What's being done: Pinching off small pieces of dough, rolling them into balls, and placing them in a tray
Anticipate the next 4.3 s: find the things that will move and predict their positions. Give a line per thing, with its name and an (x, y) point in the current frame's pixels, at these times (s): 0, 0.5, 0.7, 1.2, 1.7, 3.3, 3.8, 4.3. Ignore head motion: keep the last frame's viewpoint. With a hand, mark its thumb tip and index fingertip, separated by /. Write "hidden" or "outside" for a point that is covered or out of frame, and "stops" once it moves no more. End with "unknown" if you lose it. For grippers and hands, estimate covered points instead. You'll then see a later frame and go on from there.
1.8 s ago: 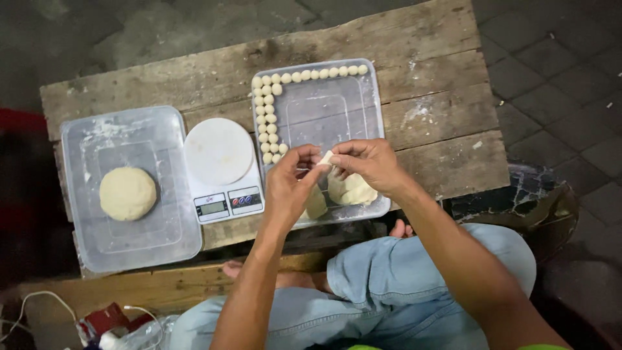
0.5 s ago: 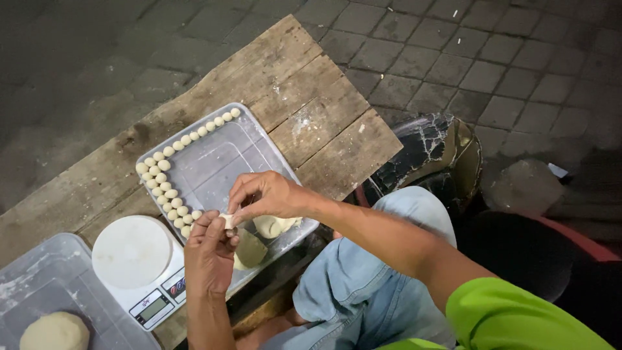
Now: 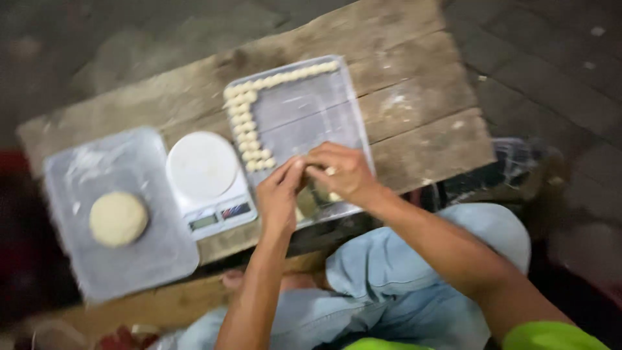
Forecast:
small dough ball: (302, 167) (305, 165) hidden hidden hidden hidden hidden (286, 180)
left hand: (299, 162)/(295, 156) (298, 159)/(304, 160) (297, 157)/(303, 152) (329, 172)/(337, 153) (318, 207)/(316, 164) (325, 197)/(315, 167) (314, 167)/(329, 158) (262, 160)/(290, 142)
right hand: (304, 169)/(301, 160) (309, 165)/(308, 150) (300, 171)/(297, 163) (312, 216)/(294, 156) (314, 203)/(303, 148) (309, 215)/(290, 161) (288, 216)/(265, 164) (286, 196)/(279, 175)

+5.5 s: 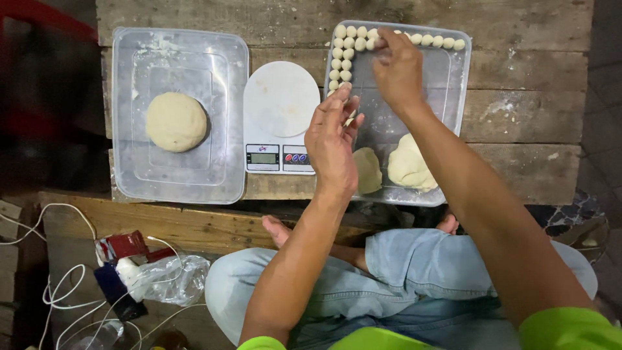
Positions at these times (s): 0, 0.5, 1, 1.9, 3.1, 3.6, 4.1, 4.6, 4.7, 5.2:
small dough ball: hidden hidden (439, 160) (442, 119) (300, 108) (300, 108) (300, 108) (296, 108) (312, 113) (400, 142)
left hand: (338, 102)/(344, 91) (402, 146)/(404, 129) (428, 187)/(439, 150) (444, 153)/(432, 126) (419, 146)/(419, 132) (425, 161)/(423, 143) (408, 125)/(406, 117) (293, 113)/(292, 105) (296, 115)/(295, 110) (400, 152)/(394, 132)
right hand: (379, 63)/(375, 32) (444, 156)/(448, 136) (434, 166)/(441, 152) (476, 127)/(462, 110) (444, 155)/(444, 146) (451, 138)/(453, 125) (438, 132)/(433, 117) (419, 138)/(416, 124) (411, 144)/(409, 129) (403, 145)/(405, 131)

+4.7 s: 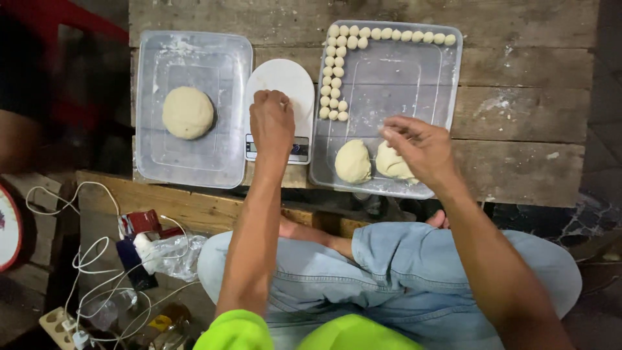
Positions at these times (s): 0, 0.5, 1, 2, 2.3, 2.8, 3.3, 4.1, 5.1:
small dough ball: (300, 105) (378, 132) (380, 138) (381, 135) (383, 131) (380, 133) (383, 138) (380, 134) (376, 130)
left hand: (287, 107)/(285, 102) (377, 141)/(372, 122) (371, 132)/(371, 133) (371, 132)/(371, 130) (376, 134)/(379, 132) (379, 138)/(375, 124) (373, 135)/(378, 139) (375, 137)/(372, 126) (372, 132)/(368, 127)
right hand: (387, 134)/(386, 120) (382, 135)/(385, 122) (386, 141)/(387, 127) (388, 141)/(390, 130) (384, 140)/(389, 124) (383, 140)/(387, 124) (387, 141)/(390, 126) (391, 134)/(390, 130) (379, 137)/(378, 134)

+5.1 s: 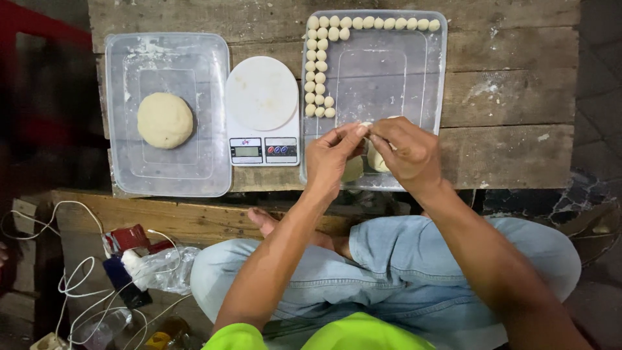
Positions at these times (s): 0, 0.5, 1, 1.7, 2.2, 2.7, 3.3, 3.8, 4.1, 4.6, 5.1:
small dough ball: (365, 126) (365, 127) (371, 127) (369, 134) (376, 137) hidden hidden hidden hidden hidden hidden
left hand: (362, 129)/(357, 124) (359, 128)/(357, 119) (362, 125)/(369, 135) (362, 134)/(366, 136) (372, 139)/(375, 122) (348, 178)/(356, 131) (363, 208)/(364, 156) (387, 176)/(399, 154) (371, 161)/(382, 144) (353, 208)/(362, 131) (354, 158)/(369, 126)
right hand: (370, 134)/(368, 131) (374, 132)/(376, 121) (370, 134)/(375, 122) (374, 140)/(378, 121) (364, 149)/(373, 105) (369, 176)/(365, 109) (359, 189)/(370, 127) (367, 170)/(386, 118) (375, 164)/(384, 114) (380, 165)/(395, 105) (368, 160)/(379, 100)

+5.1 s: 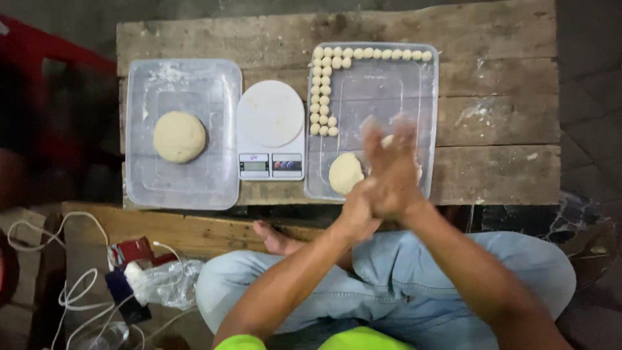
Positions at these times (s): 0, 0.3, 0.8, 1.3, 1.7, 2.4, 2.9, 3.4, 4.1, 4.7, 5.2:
small dough ball: hidden hidden (359, 143) (356, 66) (357, 65) (351, 63) stops
small dough ball: hidden hidden hidden hidden hidden hidden hidden (403, 142) (417, 112) (330, 115) (282, 123)
left hand: (358, 175)/(371, 146) (356, 190)/(364, 155) (369, 145)/(370, 130) (357, 71)/(361, 54) (356, 72)/(361, 58) (355, 162)/(353, 142) (402, 194)/(395, 159) (404, 192)/(397, 157) (403, 188)/(395, 152) (329, 121)/(325, 116) (262, 120)/(259, 112)
right hand: (371, 176)/(380, 123) (362, 190)/(372, 130) (474, 111)/(476, 76) (482, 102)/(484, 70) (475, 101)/(476, 73) (421, 135)/(422, 125) (394, 146)/(398, 136) (397, 144)/(397, 138) (413, 114)/(419, 101) (404, 120)/(388, 108) (394, 122)/(388, 115)

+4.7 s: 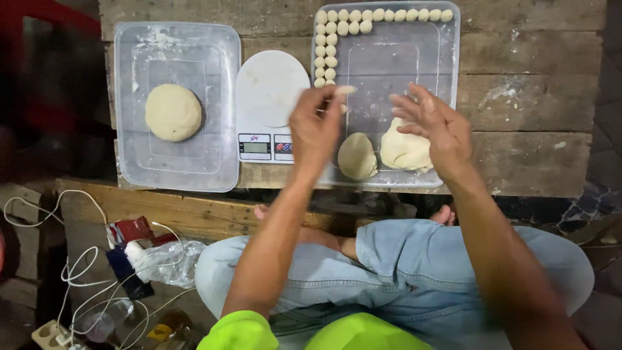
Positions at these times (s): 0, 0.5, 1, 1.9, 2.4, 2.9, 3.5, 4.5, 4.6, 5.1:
small dough ball: (343, 90) (287, 97) (341, 104) (387, 129) (389, 119) (392, 124) hidden hidden hidden hidden
left hand: (342, 99)/(338, 91) (265, 93)/(261, 83) (337, 107)/(333, 104) (380, 121)/(379, 119) (387, 123)/(385, 114) (384, 120)/(388, 120) (411, 161)/(422, 147) (395, 249)/(397, 242) (396, 293)/(395, 271) outside
right hand: (430, 102)/(411, 84) (418, 103)/(411, 93) (383, 128)/(388, 109) (391, 136)/(396, 118) (393, 124)/(398, 113) (397, 128)/(402, 120) (404, 126)/(401, 89) (387, 284)/(404, 217) (374, 319)/(387, 267) outside

